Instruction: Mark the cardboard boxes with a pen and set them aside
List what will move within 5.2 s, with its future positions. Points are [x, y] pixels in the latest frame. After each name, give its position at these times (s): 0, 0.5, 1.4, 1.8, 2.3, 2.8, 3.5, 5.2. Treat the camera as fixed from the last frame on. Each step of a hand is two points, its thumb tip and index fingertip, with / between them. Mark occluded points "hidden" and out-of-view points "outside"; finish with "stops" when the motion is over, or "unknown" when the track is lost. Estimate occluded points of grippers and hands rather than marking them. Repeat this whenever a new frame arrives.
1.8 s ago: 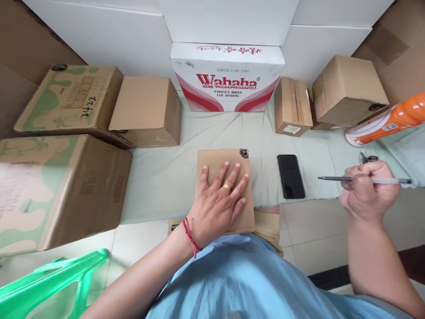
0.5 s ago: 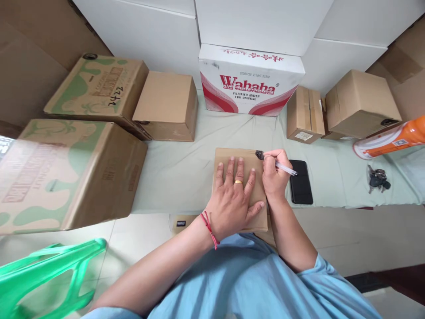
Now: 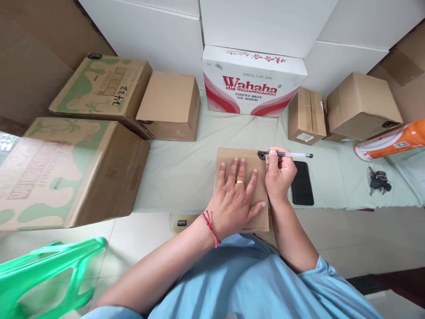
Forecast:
pen: [288, 154] [285, 155] [301, 170] [331, 187] [333, 182] stops
black smartphone: [302, 183] [302, 183] [302, 183] [302, 183] [309, 178] [303, 182] [302, 192] [312, 180]
left hand: [263, 203]/[256, 172] [263, 204]/[256, 171] [263, 203]/[256, 173] [261, 202]/[254, 172] [247, 202]/[252, 184] [228, 219]/[237, 204] [229, 221]/[231, 199] [152, 225]/[130, 215]
right hand: [273, 150]/[269, 152] [270, 151]/[266, 154] [298, 164]/[294, 157] [336, 187]/[337, 177] [285, 188]/[303, 185] [288, 193]/[303, 185] [250, 200]/[282, 177] [207, 216]/[201, 191]

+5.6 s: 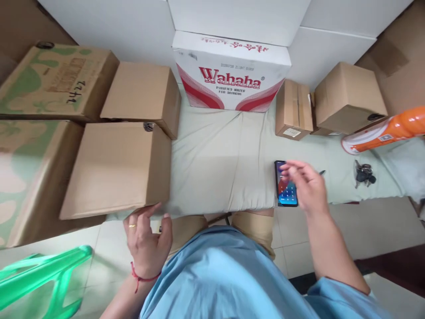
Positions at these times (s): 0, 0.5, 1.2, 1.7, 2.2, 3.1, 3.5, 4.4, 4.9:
taped cardboard box with torn black corner: [348, 97] [351, 114] [355, 141] [225, 192] [256, 193] [241, 206] [245, 202] [223, 194] [237, 202]
left hand: [169, 216]/[171, 208] [194, 193]/[197, 191] [196, 194]/[197, 191] [186, 222]/[190, 193] [191, 232]/[208, 202] [187, 224]/[185, 195] [161, 241]/[188, 202] [174, 221]/[175, 199] [183, 252]/[184, 201]

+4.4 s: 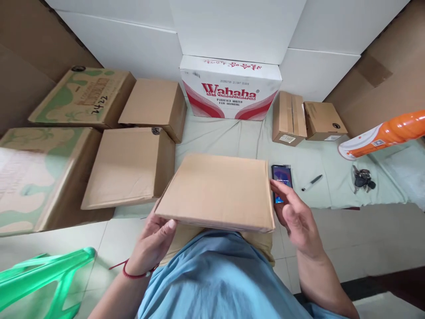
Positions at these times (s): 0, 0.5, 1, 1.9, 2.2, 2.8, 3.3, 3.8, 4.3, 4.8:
taped cardboard box with torn black corner: [218, 191] [230, 198] [225, 190] [217, 183] [214, 180] [231, 172] [231, 172] [231, 172] [225, 178] [224, 174]
pen: [312, 183] [312, 183] [312, 183] [312, 183] [312, 183] [312, 183] [308, 184] [288, 167] [235, 123] [233, 131]
left hand: [174, 217]/[176, 198] [179, 240]/[183, 196] [189, 214]/[176, 190] unknown
right hand: [280, 205]/[268, 181] [275, 201]/[278, 187] [267, 200]/[270, 178] [291, 187]/[287, 186] [252, 226]/[249, 200] [291, 220]/[283, 207] [318, 182]/[311, 180] unknown

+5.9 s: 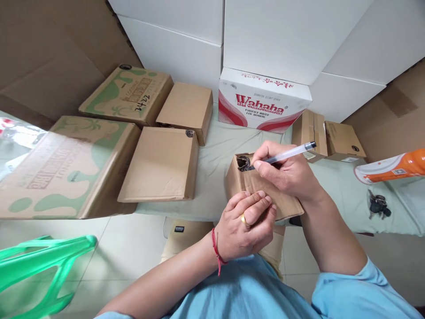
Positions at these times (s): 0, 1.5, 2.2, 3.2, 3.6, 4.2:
taped cardboard box with torn black corner: [262, 186] [271, 180] [278, 168] [257, 176] [271, 165] [229, 164]
pen: [280, 157] [324, 193] stops
black smartphone: [296, 221] [296, 221] [306, 198] [333, 153] [365, 159] [299, 196]
left hand: [269, 221]/[278, 211] [247, 211]/[262, 204] [259, 200]/[272, 192] [269, 203]/[276, 193] [260, 199]/[272, 187] [176, 194]/[179, 181]
right hand: [255, 164]/[260, 169] [323, 205]/[331, 195] [288, 214]/[306, 208] [273, 190]/[303, 157] [295, 191]/[329, 162] [292, 207]/[302, 194]

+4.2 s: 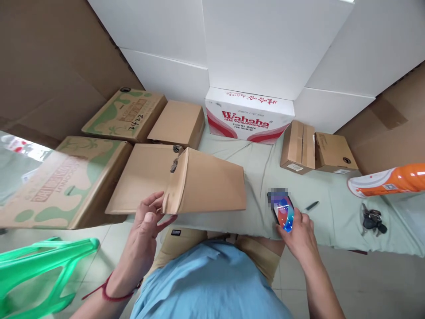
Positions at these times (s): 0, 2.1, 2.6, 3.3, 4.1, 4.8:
taped cardboard box with torn black corner: [205, 182] [113, 98] stops
small flat printed cardboard box: [335, 153] [335, 153] [335, 153] [335, 150] [338, 161] [341, 171]
right hand: [279, 221]/[291, 208] [260, 226]/[254, 223] [257, 230]/[252, 227] [326, 159]/[353, 155] unknown

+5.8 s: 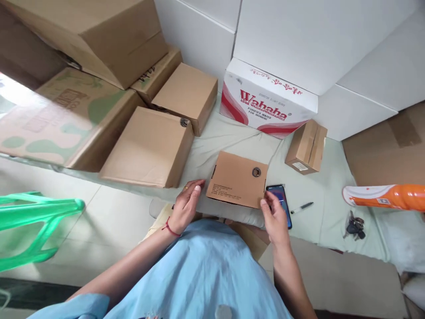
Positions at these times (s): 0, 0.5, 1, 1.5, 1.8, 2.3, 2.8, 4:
small flat printed cardboard box: [238, 180] [253, 181] [254, 185] [261, 191] [257, 184] [265, 183] [257, 189] [267, 201]
left hand: [199, 186]/[207, 183] [227, 205]/[230, 189] [219, 194]/[210, 201] [225, 196]/[218, 196] [221, 193]/[214, 186] [214, 198]/[213, 190] [193, 198]/[209, 186] [228, 212]/[231, 187]
right hand: [262, 199]/[265, 190] [267, 207]/[266, 197] [255, 228]/[267, 200] [265, 224]/[272, 200] [277, 214]/[274, 194] [276, 211]/[279, 197] [272, 213]/[273, 198] [287, 203]/[283, 198]

